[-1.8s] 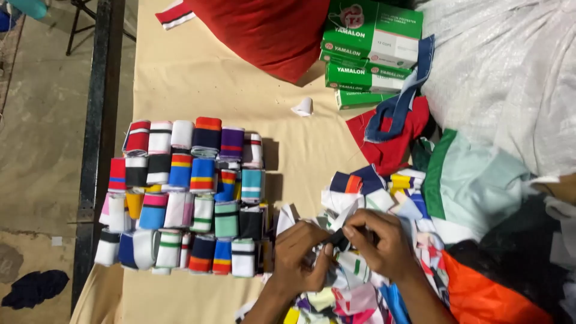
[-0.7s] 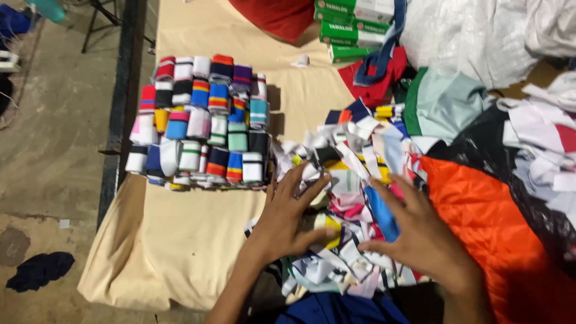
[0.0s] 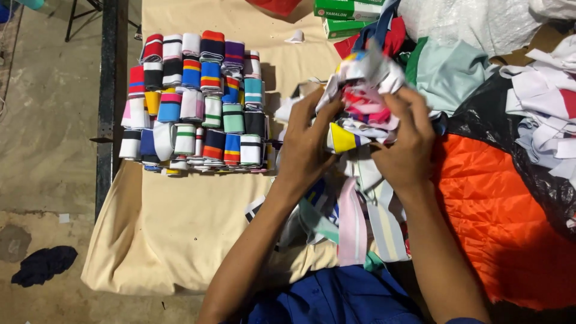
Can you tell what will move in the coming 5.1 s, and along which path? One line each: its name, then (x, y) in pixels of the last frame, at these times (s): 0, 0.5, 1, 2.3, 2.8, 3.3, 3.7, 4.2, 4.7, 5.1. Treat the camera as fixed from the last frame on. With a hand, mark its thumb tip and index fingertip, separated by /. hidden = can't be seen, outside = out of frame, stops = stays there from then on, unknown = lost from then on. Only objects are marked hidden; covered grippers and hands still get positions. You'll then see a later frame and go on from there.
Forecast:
black and yellow striped fabric strip: hidden hidden hidden (354, 143) (342, 148) (351, 152) (333, 114) (318, 117) (326, 129) (320, 124)
pile of loose multicolored fabric strips: (360, 112) (357, 138) (353, 150) (351, 136) (342, 134) stops
left hand: (340, 145)/(340, 101) (322, 232)/(326, 180) (317, 227)/(330, 195) (343, 180)/(346, 151) (336, 175)/(342, 158) (360, 141)/(364, 123) (330, 114)/(330, 113) (322, 121)/(323, 113) (321, 125)/(323, 114) (323, 123)/(316, 101)
right hand: (372, 120)/(381, 97) (383, 216)/(403, 155) (386, 198)/(378, 173) (358, 163)/(361, 159) (358, 154)/(359, 142) (360, 148)/(353, 139) (347, 103)/(339, 84) (338, 115)/(332, 109) (352, 113)/(336, 107) (329, 119)/(329, 106)

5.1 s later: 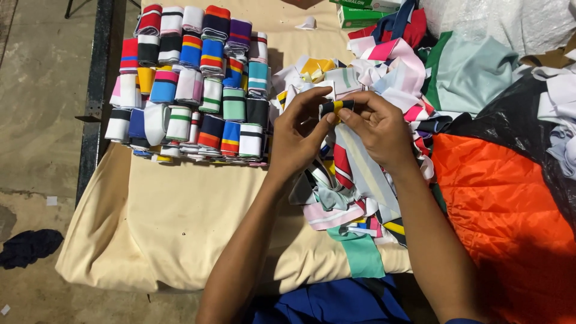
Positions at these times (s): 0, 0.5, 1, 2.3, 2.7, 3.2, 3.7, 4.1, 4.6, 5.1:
left hand: (334, 114)/(328, 87) (330, 113)/(329, 101) (328, 111)/(330, 102) (336, 115)/(330, 99) (334, 112)/(329, 98) (327, 113)/(332, 99) (324, 109)/(331, 97) (323, 112)/(330, 98) (321, 111)/(332, 98) (331, 123)/(341, 107)
right hand: (341, 110)/(342, 95) (341, 114)/(345, 103) (341, 110)/(343, 103) (343, 108)/(338, 102) (344, 102)/(342, 97) (344, 108)/(344, 97) (344, 112)/(344, 99) (350, 109)/(349, 100) (354, 104)/(349, 96) (359, 109)/(350, 101)

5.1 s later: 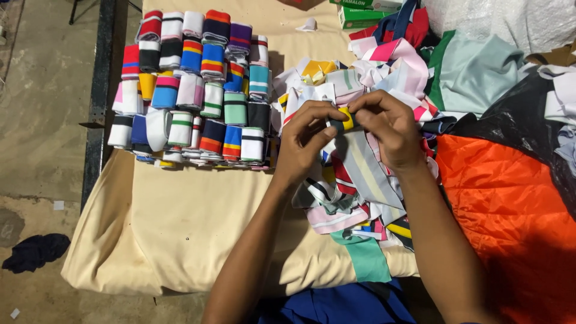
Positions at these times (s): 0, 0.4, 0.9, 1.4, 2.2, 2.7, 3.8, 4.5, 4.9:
black and yellow striped fabric strip: (346, 120) (337, 109) (343, 109) (349, 122) (343, 111) (329, 106) (342, 114) (341, 110) (338, 108)
left hand: (333, 130)/(342, 113) (331, 117)/(327, 89) (340, 121)/(336, 106) (335, 122)/(339, 107) (337, 125)/(333, 105) (319, 112)/(320, 98) (326, 114)/(331, 103) (333, 119)/(331, 102) (328, 114)/(330, 105)
right hand: (361, 115)/(351, 106) (347, 119)/(347, 89) (348, 116)/(348, 107) (359, 120)/(358, 110) (354, 114)/(353, 98) (357, 118)/(343, 108) (347, 115)/(345, 103) (343, 115)/(342, 104) (342, 112)/(339, 101)

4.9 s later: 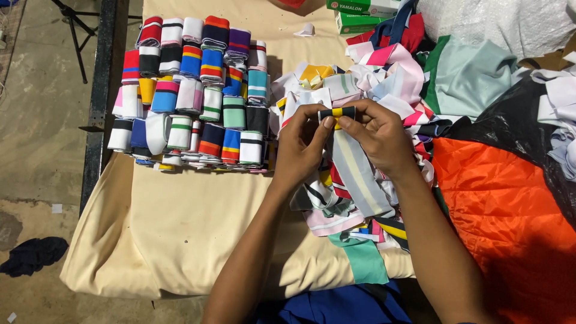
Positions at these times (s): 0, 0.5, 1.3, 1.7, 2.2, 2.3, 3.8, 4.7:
black and yellow striped fabric strip: (337, 113) (336, 113) (336, 121) (338, 116) (334, 112) (337, 112) (388, 71) (372, 91)
left hand: (326, 119)/(328, 111) (332, 122)/(331, 111) (331, 124)/(334, 113) (331, 122)/(330, 112) (329, 121)/(329, 109) (334, 126)/(330, 109) (351, 161)/(358, 149) (340, 134)/(342, 141)
right hand: (340, 117)/(338, 106) (347, 121)/(344, 111) (347, 119)/(341, 96) (345, 117)/(349, 106) (340, 121)/(338, 111) (344, 117)/(343, 108) (408, 84)/(413, 61) (388, 98)/(391, 83)

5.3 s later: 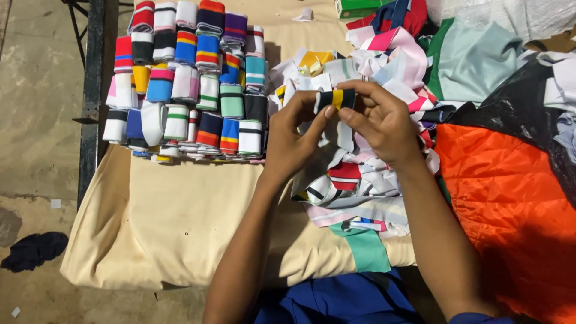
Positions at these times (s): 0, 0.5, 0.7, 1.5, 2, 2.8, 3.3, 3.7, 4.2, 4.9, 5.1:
black and yellow striped fabric strip: (337, 100) (336, 104) (338, 103) (330, 109) (328, 105) (334, 109) (323, 116) (336, 102) (335, 100) (337, 109) (338, 105)
left hand: (330, 109)/(328, 97) (332, 112)/(330, 100) (332, 114)/(330, 102) (322, 105)/(325, 95) (324, 107)/(325, 94) (313, 103)/(327, 94) (330, 113)/(318, 81) (330, 109)/(324, 101) (326, 111)/(322, 96) (333, 110)/(331, 94) (334, 108)/(330, 85)
right hand: (339, 110)/(340, 84) (339, 112)/(337, 95) (345, 109)/(342, 97) (337, 113)/(336, 88) (335, 115)/(335, 98) (356, 108)/(343, 90) (335, 117)/(330, 105) (344, 107)/(340, 95) (345, 111)/(343, 98) (352, 118)/(342, 84) (343, 110)/(341, 96)

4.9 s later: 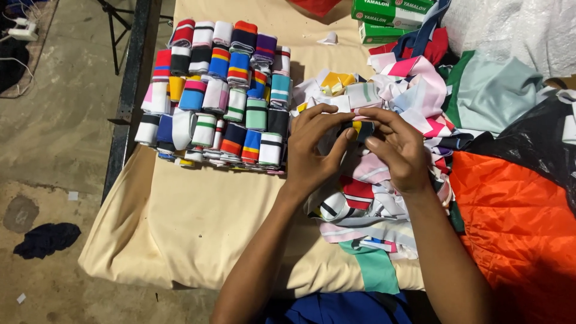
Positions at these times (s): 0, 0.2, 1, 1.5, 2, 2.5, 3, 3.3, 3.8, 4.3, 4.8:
left hand: (353, 131)/(353, 115) (354, 129)/(353, 107) (347, 129)/(349, 116) (349, 132)/(355, 112) (349, 131)/(349, 113) (355, 131)/(350, 117) (349, 128)/(350, 123) (352, 134)/(352, 125) (349, 127)/(355, 110) (346, 126)/(346, 105) (351, 127)/(350, 114)
right hand: (371, 140)/(363, 107) (362, 131)/(361, 117) (362, 134)/(367, 120) (367, 132)/(369, 122) (369, 133)/(363, 122) (365, 127)/(365, 116) (365, 127)/(358, 117) (365, 129)/(364, 118) (366, 131)/(365, 118) (370, 137)/(360, 116) (364, 127)/(363, 116)

